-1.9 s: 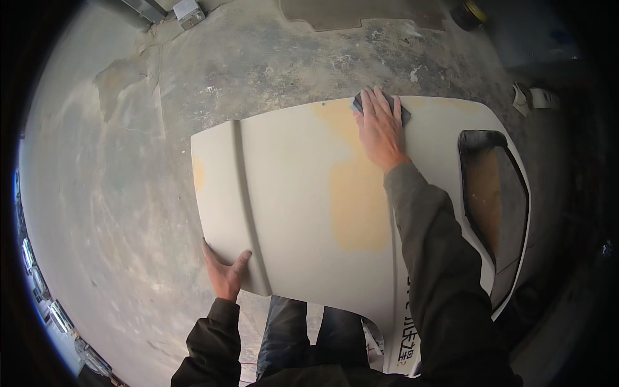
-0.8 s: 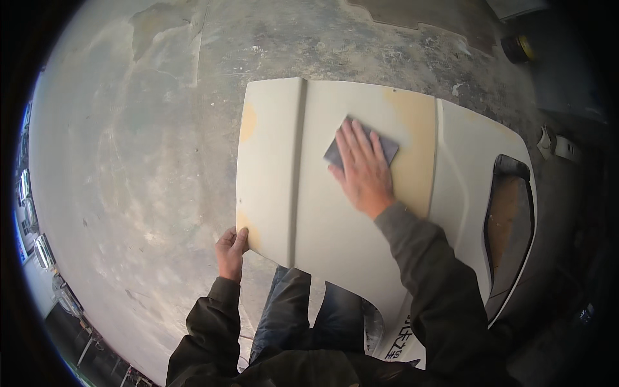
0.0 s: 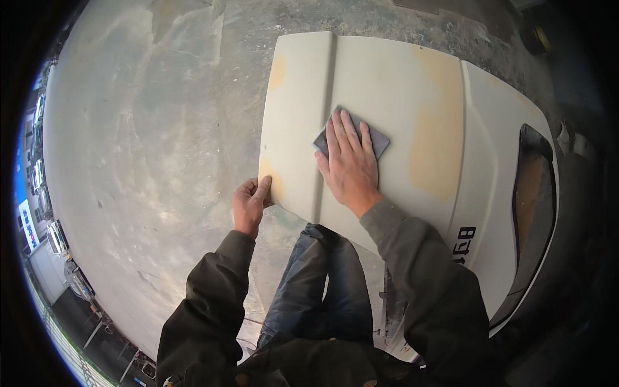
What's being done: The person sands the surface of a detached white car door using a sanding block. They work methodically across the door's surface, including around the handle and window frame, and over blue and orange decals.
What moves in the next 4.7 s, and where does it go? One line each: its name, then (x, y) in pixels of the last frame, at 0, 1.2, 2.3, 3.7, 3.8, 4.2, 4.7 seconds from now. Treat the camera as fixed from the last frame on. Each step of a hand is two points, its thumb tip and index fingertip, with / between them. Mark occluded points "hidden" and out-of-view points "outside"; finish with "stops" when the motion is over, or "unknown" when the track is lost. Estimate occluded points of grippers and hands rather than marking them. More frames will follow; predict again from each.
dark gray sanding block: (351, 141) (308, 90) hidden (268, 255) (284, 252) (276, 316) (320, 366)
left hand: (267, 176)/(273, 183) (277, 189)/(271, 198) (197, 232)/(204, 232) (263, 122)/(263, 124) (263, 94)/(260, 97) (308, 171)/(301, 169) (371, 308)/(377, 300)
right hand: (318, 155)/(332, 123) (279, 111)/(283, 79) (339, 314)/(341, 308) (297, 266)/(282, 252) (300, 277)/(288, 265) (287, 332)/(283, 315) (315, 365)/(327, 367)

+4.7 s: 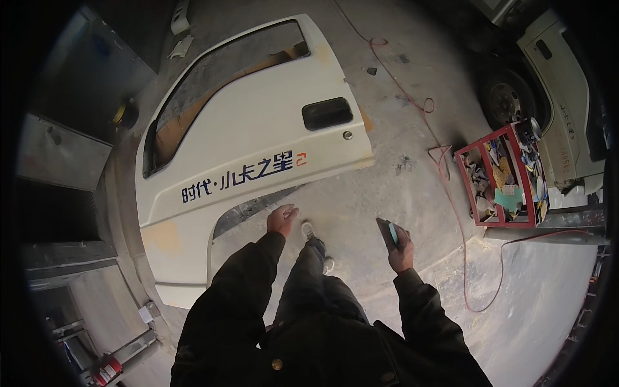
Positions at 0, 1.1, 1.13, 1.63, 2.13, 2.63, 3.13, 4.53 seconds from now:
dark gray sanding block: (388, 234) (342, 176) (340, 174) (340, 157) (336, 162) (354, 170) (376, 150) (325, 151)
left hand: (295, 210)/(291, 204) (294, 188)/(305, 192) (294, 188)/(304, 192) (293, 189)/(302, 192) (291, 190)/(301, 193) (292, 190)/(300, 194) (290, 191)/(299, 195) (299, 185)/(309, 188)
right hand: (387, 240)/(387, 224) (331, 195)/(323, 170) (329, 192)/(322, 166) (327, 172)/(332, 145) (324, 176)/(327, 150) (337, 183)/(339, 157) (374, 164)/(358, 144) (325, 165)/(313, 147)

